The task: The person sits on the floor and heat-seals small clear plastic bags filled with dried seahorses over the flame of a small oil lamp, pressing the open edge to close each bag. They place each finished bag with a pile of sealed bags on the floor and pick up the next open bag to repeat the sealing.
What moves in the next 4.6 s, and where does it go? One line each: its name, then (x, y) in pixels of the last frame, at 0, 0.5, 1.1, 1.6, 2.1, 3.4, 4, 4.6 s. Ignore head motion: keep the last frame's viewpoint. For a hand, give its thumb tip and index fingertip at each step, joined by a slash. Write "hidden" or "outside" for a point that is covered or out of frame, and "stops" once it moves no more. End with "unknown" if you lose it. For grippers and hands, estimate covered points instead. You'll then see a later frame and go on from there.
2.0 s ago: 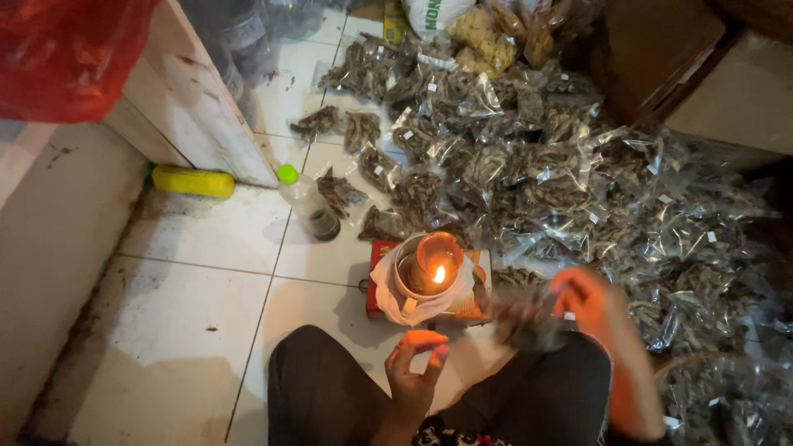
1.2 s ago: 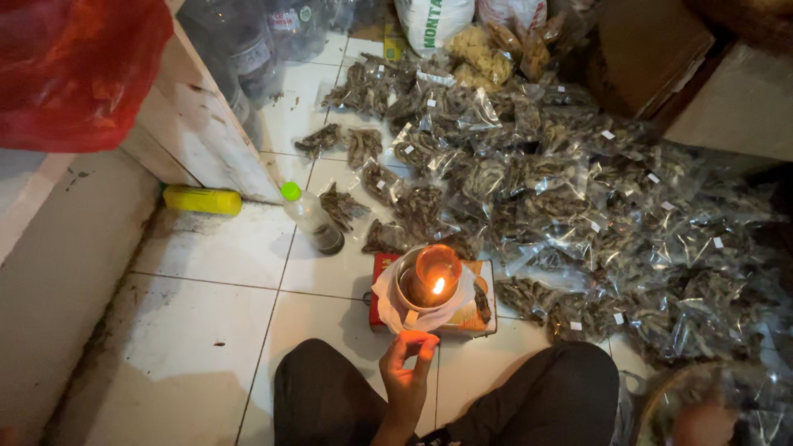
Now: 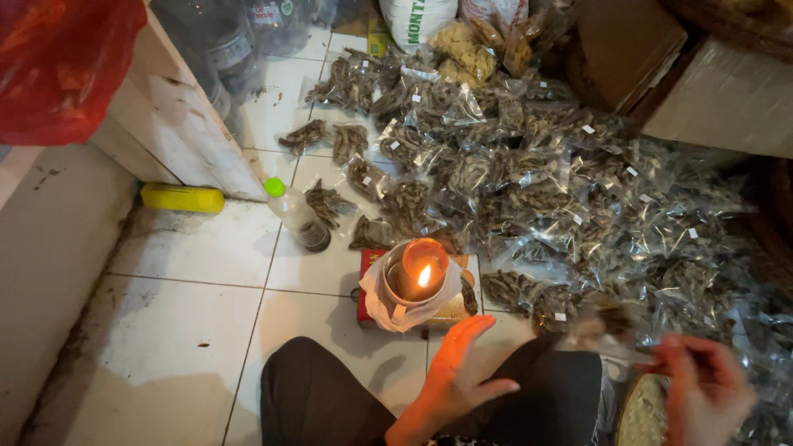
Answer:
clear plastic bag of dried seahorses: (607, 327) (483, 359) (451, 385) (450, 421) (461, 397) (440, 367) (445, 420) (446, 419)
left hand: (515, 384)/(490, 320) (487, 386)/(469, 337) (452, 428)/(454, 362) (446, 407)/(500, 389) (423, 405)/(464, 350) (444, 375)/(434, 350) (429, 388)/(429, 381) (410, 375)/(429, 371)
right hand: (673, 346)/(671, 348) (529, 369)/(539, 328) (485, 379)/(442, 344) (471, 383)/(436, 378) (488, 347)/(477, 339) (446, 384)/(447, 343) (456, 377)/(453, 379) (466, 362)/(459, 374)

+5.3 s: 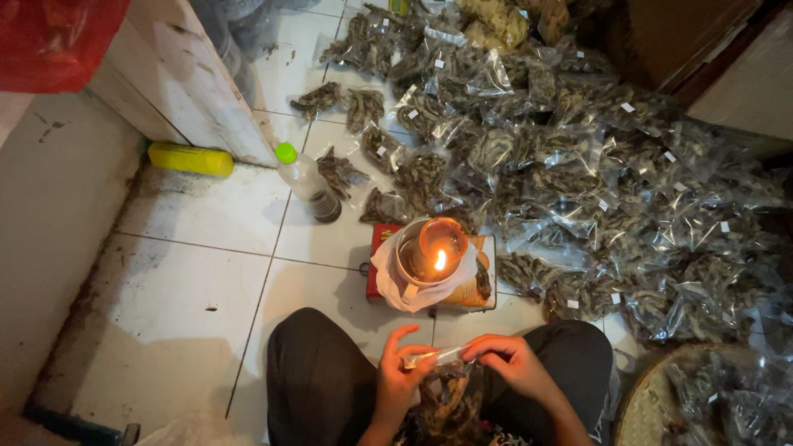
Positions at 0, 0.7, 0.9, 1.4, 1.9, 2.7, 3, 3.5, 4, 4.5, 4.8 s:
clear plastic bag of dried seahorses: (449, 394) (445, 397) (442, 373) (430, 322) (432, 319) (438, 312) stops
left hand: (430, 359)/(419, 332) (433, 349)/(433, 348) (429, 323)/(429, 320) (425, 282)/(425, 279) (429, 279)/(428, 278) (428, 283)/(427, 283) (427, 288)/(426, 288) (426, 290)/(424, 290) (425, 294)/(423, 293) (421, 293)/(419, 292) (418, 295)/(415, 293)
right hand: (482, 358)/(471, 359) (448, 346)/(444, 343) (451, 321)/(447, 319) (449, 285)/(449, 284) (454, 281)/(455, 279) (457, 276)/(458, 275) (456, 277)/(456, 275) (458, 277)/(467, 272) (461, 277)/(465, 274) (459, 275)/(460, 277) (457, 275)/(457, 277)

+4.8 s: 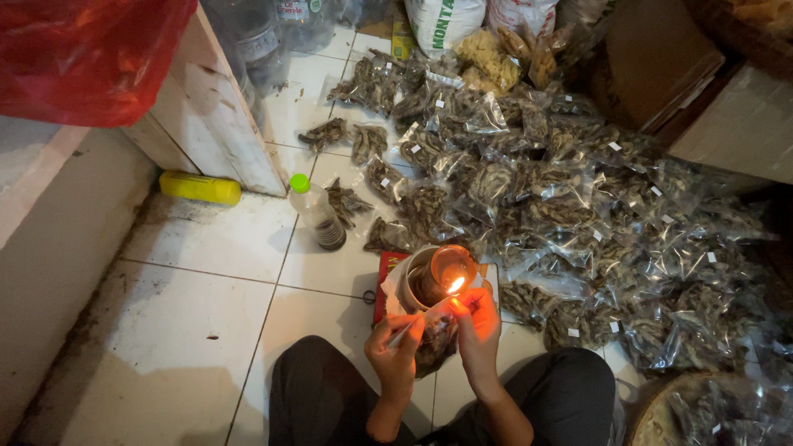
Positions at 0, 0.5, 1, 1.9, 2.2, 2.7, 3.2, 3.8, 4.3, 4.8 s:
clear plastic bag of dried seahorses: (436, 341) (433, 342) (443, 350) (451, 335) (452, 333) (454, 334) (456, 333) (460, 334) stops
left hand: (418, 323)/(416, 322) (415, 324)/(413, 324) (443, 346)/(438, 339) (431, 309)/(427, 304) stops
right hand: (457, 303)/(457, 305) (455, 304)/(455, 306) (455, 350)/(456, 335) (472, 304)/(466, 307) (474, 299)/(469, 301) (483, 303)/(477, 303) (489, 302)/(483, 304) (498, 306)/(494, 309) (502, 310)/(498, 313) (506, 316)/(503, 319)

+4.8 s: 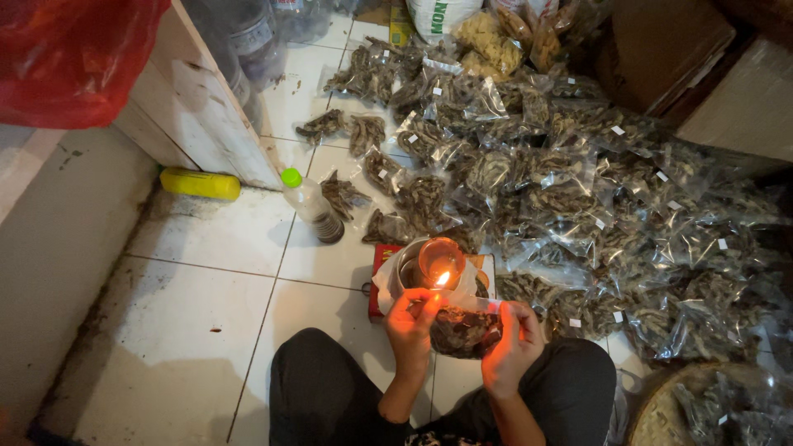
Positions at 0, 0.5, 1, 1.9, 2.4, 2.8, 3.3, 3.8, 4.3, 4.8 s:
clear plastic bag of dried seahorses: (466, 328) (467, 330) (463, 332) (453, 347) (526, 340) (602, 197) hidden hidden hidden hidden
clear plastic bag of dried seahorses: hidden hidden hidden hidden hidden hidden hidden hidden (716, 378) (526, 339)
left hand: (434, 299)/(432, 296) (436, 300)/(434, 297) (442, 306)/(439, 304) (438, 315)/(435, 314) (462, 316)/(454, 308) (434, 305)/(430, 300) (406, 287)/(400, 279) (407, 283)/(404, 275) (496, 314)/(494, 300) (504, 385)/(500, 300)
right hand: (510, 307)/(506, 310) (515, 306)/(510, 312) (514, 309)/(525, 302) (479, 347)/(476, 322) (538, 333)/(532, 326) (637, 169)/(630, 177) (688, 290)/(741, 294) (671, 348)/(699, 341) (751, 348)/(763, 333) (561, 286)/(537, 275)

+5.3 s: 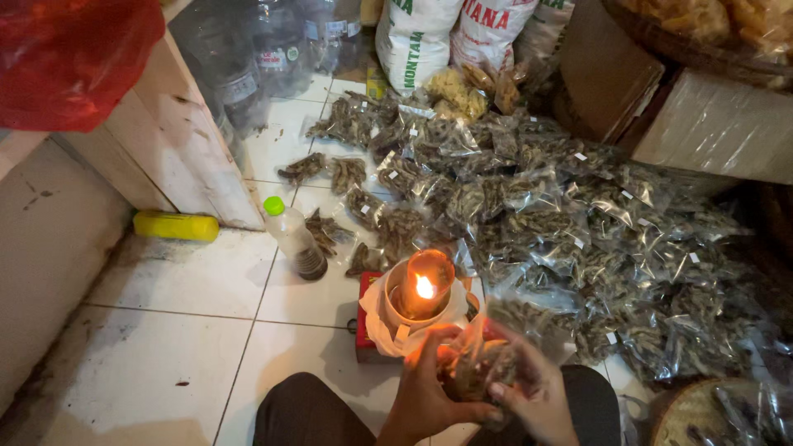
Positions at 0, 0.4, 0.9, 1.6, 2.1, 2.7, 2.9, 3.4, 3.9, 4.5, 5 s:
clear plastic bag of dried seahorses: (477, 368) (465, 381) (457, 379) (455, 395) (443, 398) (454, 385) (453, 385) (445, 369) (454, 364) (450, 366) (440, 364)
left hand: (497, 414)/(461, 331) (476, 385)/(456, 342) (455, 358)/(448, 345) (418, 356)/(426, 343) (401, 353)/(416, 348) (435, 332)/(429, 323) (429, 331)/(427, 326) (430, 320)/(427, 317) (439, 314)/(433, 311) (435, 319)/(427, 316) (423, 323)/(419, 320)
right hand: (492, 385)/(498, 331) (485, 366)/(471, 351) (495, 348)/(473, 346) (490, 348)/(479, 339) (491, 360)/(476, 356) (495, 341)/(476, 336) (488, 336)/(468, 329) (449, 321)/(449, 318) (459, 313)/(461, 311) (459, 318)/(464, 313) (453, 319)/(457, 318)

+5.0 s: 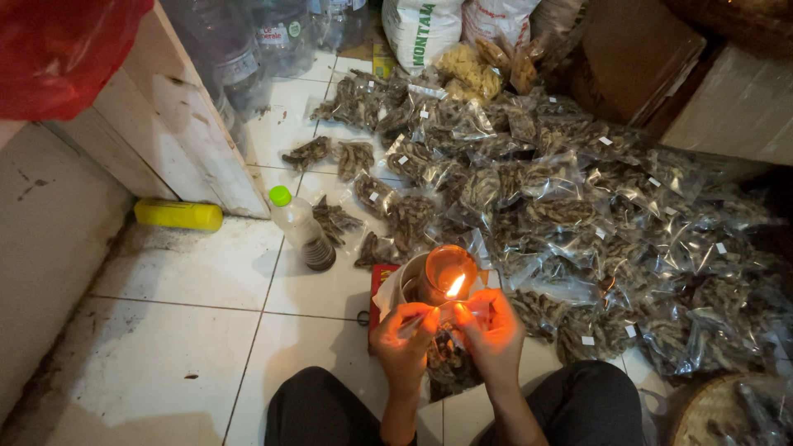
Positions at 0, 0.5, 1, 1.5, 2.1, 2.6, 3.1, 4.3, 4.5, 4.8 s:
clear plastic bag of dried seahorses: (451, 354) (447, 354) (441, 352) (435, 348) (429, 348) (426, 349) (430, 351) (460, 343) stops
left hand: (434, 314)/(429, 310) (428, 313)/(424, 313) (420, 315)/(416, 316) (412, 316)/(408, 316) (404, 316)/(399, 316) (401, 316)/(397, 317) (405, 314)/(401, 314) (436, 311)/(431, 308) stops
right hand: (464, 309)/(469, 307) (462, 307)/(468, 306) (459, 309)/(463, 306) (456, 306)/(458, 307) (454, 305)/(452, 307) (451, 307)/(451, 309) (456, 306)/(455, 308) (483, 313)/(476, 312) stops

